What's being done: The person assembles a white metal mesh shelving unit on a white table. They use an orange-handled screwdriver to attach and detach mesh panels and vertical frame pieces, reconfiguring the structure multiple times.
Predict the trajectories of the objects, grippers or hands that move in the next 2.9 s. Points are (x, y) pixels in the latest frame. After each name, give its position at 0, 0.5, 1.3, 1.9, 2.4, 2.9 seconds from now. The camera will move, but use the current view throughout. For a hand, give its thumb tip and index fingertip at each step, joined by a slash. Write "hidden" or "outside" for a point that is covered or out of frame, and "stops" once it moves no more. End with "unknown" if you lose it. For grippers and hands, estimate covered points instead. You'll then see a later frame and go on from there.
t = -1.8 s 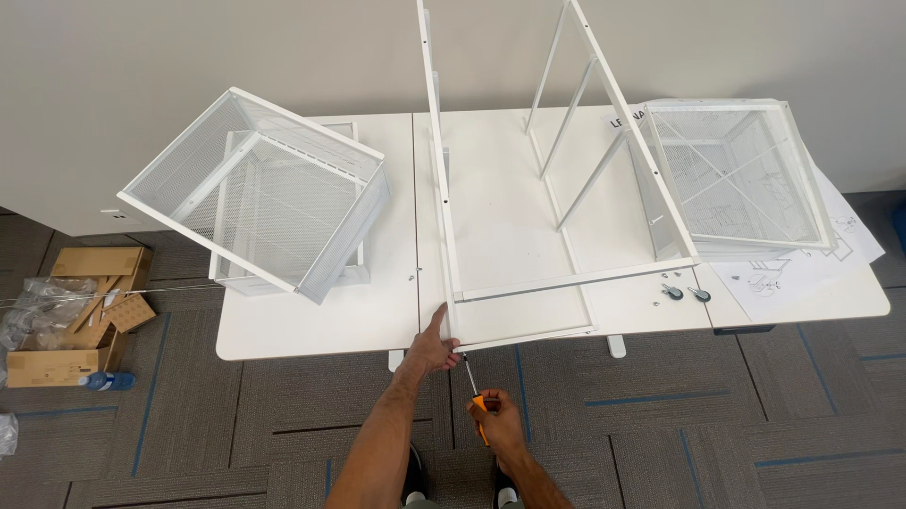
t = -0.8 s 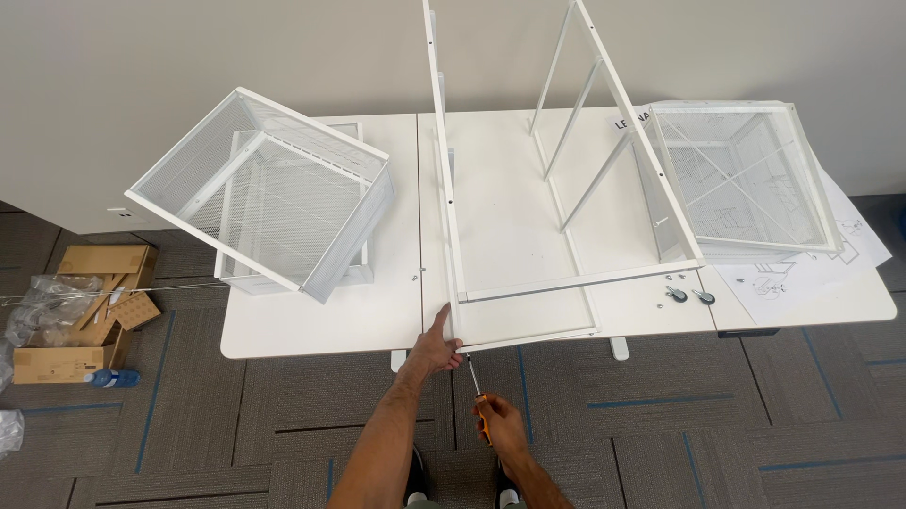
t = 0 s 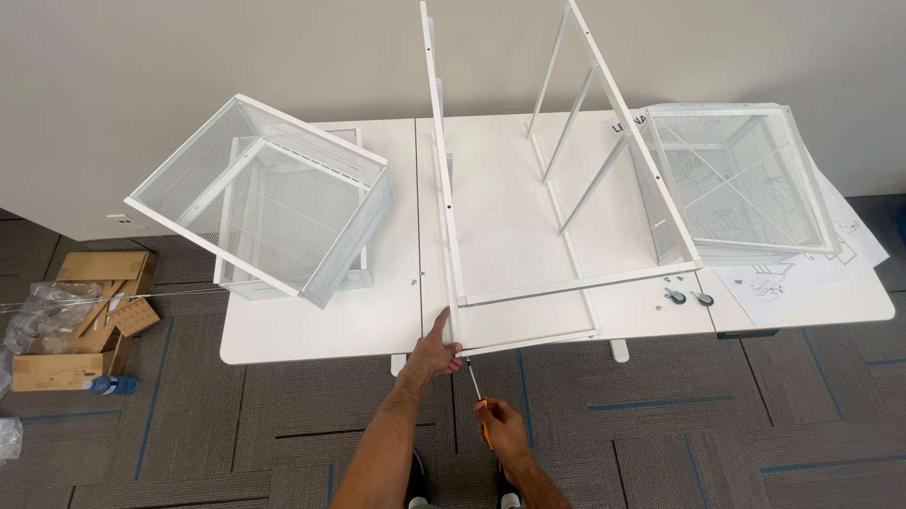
orange-handled screwdriver: (480, 403) (479, 402) (479, 404) (513, 412) (649, 368) (649, 360)
left hand: (460, 348)/(446, 309) (459, 345)/(445, 311) (470, 355)/(440, 336) (496, 364)/(485, 348) (620, 309)/(620, 308) (590, 301)/(586, 290)
right hand: (479, 402)/(476, 402) (473, 405)/(480, 399) (473, 405)/(479, 399) (503, 416)/(510, 410) (645, 367)/(648, 365) (645, 367)/(642, 368)

